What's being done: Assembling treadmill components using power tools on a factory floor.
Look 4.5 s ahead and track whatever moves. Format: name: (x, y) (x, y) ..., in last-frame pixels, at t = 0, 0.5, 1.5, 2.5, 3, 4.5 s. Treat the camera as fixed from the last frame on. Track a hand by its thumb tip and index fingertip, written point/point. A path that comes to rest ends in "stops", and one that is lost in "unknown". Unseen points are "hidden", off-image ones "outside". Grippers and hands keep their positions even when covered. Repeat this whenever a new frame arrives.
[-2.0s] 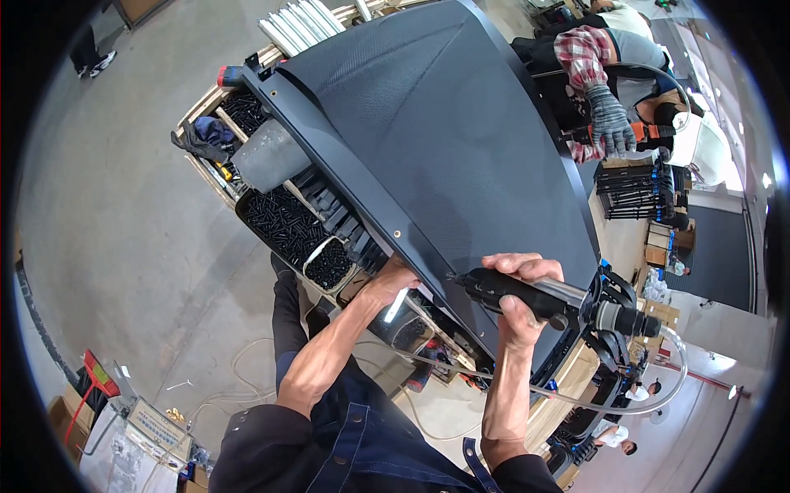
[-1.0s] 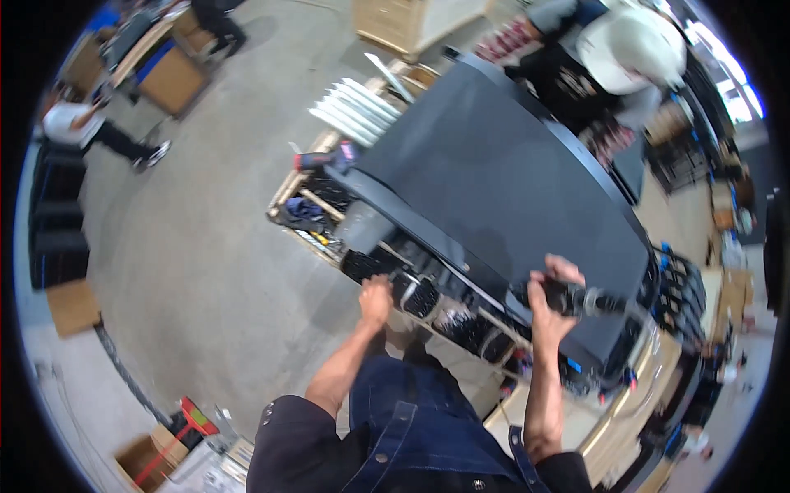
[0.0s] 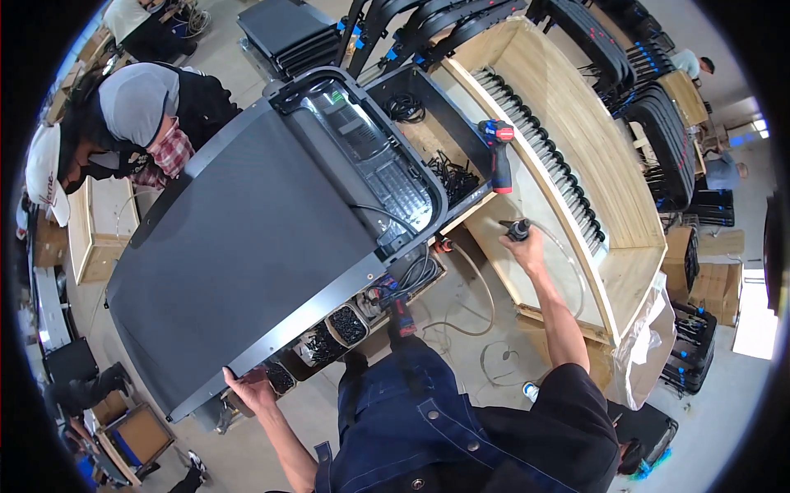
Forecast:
black pneumatic screwdriver: (517, 229) (494, 216) (469, 223) stops
orange pneumatic screwdriver: (442, 245) (442, 245) (472, 256) (489, 375) (382, 405) (368, 306)
handful of small screws: hidden hidden hidden (320, 352) (341, 368) (401, 304)
left hand: (224, 368)/(230, 360) (222, 369)/(232, 361) (332, 343)/(320, 339) (314, 350)/(317, 345) (332, 373)/(336, 362) (394, 291)/(405, 295)
right hand: (501, 238)/(512, 231) (483, 223)/(495, 218) (463, 259)/(467, 247) (530, 348)/(510, 323) (389, 386)/(393, 339) (361, 306)/(342, 291)

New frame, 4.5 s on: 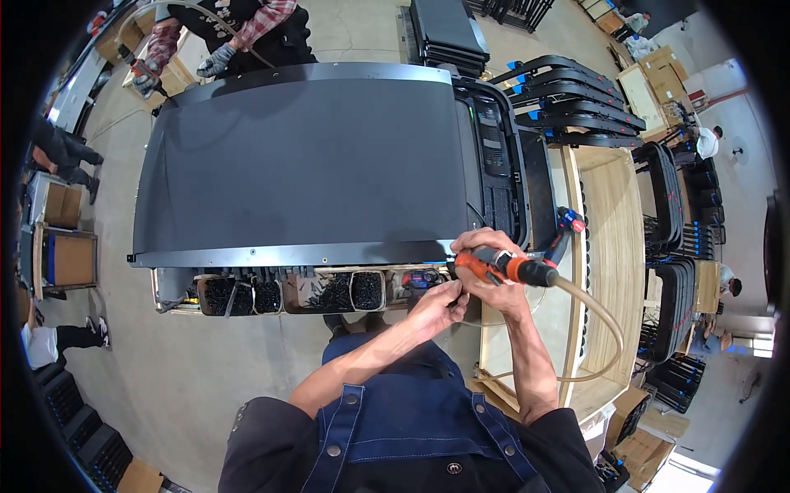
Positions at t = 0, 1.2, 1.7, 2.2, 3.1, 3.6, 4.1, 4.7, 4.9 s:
orange pneumatic screwdriver: (496, 265) (530, 293) (503, 294) (506, 275) (550, 322) (519, 335) (500, 302) (477, 296) (469, 295)
handful of small screws: (454, 293) (376, 321) (379, 320) (414, 315) hidden hidden hidden (369, 312) (365, 310)
left hand: (456, 279)/(462, 289) (376, 318)/(384, 324) (378, 317)/(387, 320) (413, 319)/(421, 320) (425, 280)/(425, 267) (430, 287)/(411, 282) (377, 280)/(379, 281) (358, 313)/(366, 304) (355, 310)/(363, 304)
right hand: (463, 267)/(469, 245) (503, 281)/(532, 261) (474, 280)/(489, 267) (471, 269)/(486, 253) (537, 326)/(554, 299) (505, 344)/(523, 325) (488, 316)/(505, 289) (466, 300)/(477, 266) (463, 296)/(474, 263)

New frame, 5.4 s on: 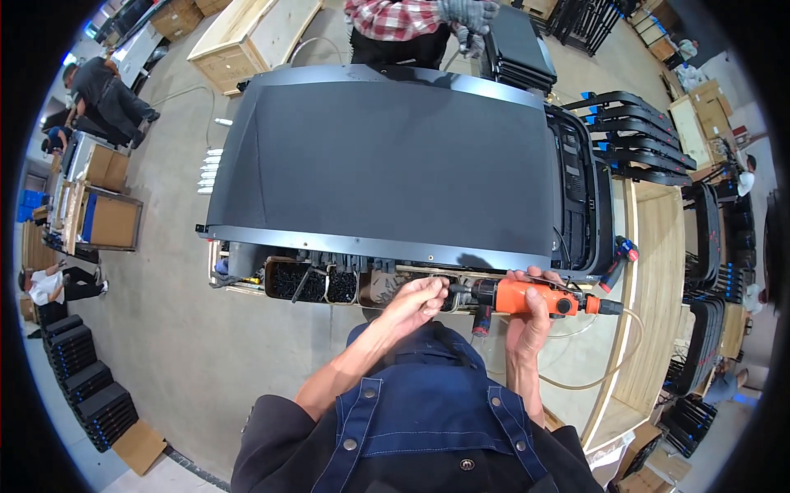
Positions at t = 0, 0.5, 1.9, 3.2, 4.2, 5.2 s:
orange pneumatic screwdriver: (538, 298) (470, 249) (462, 266) (309, 231) (337, 229) (201, 205)
handful of small screws: (444, 287) (433, 280) (367, 280) (328, 264) (283, 278) (235, 236)
left hand: (438, 282)/(447, 284) (427, 272)/(441, 282) (352, 274)/(365, 276) (322, 255)/(336, 271) (273, 282)/(282, 274) (231, 231)/(234, 239)
right hand: (531, 291)/(546, 272) (427, 258)/(433, 235) (433, 274)/(450, 237) (269, 245)/(258, 223) (296, 234)/(309, 196) (178, 230)/(169, 209)

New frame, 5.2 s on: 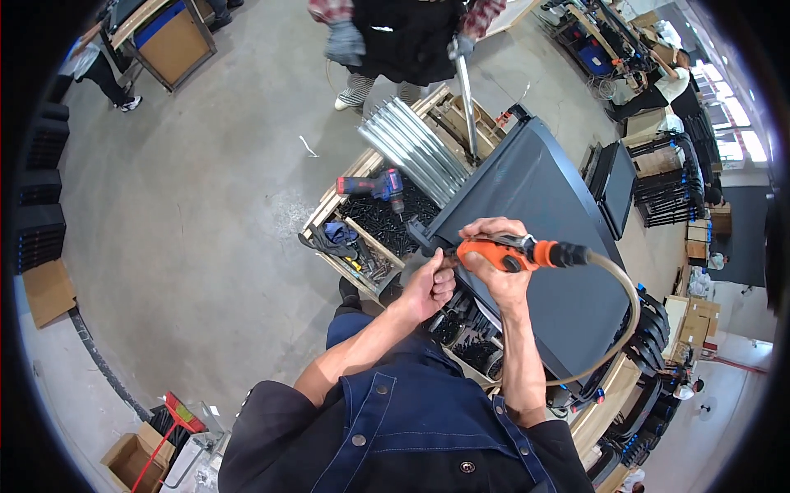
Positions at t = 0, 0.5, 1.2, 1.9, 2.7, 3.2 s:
orange pneumatic screwdriver: (506, 254) (488, 245) (544, 417) (539, 396) (574, 418) hidden
left hand: (437, 250)/(446, 267) (451, 287)/(458, 307) (468, 360)/(470, 349) (450, 351)/(446, 350) (564, 431)/(563, 427) (560, 439)/(562, 437)
right hand: (467, 256)/(486, 231) (453, 255)/(463, 233) (546, 409)/(553, 408) (537, 394)/(543, 394) (576, 446)/(572, 438) (468, 456)/(461, 460)

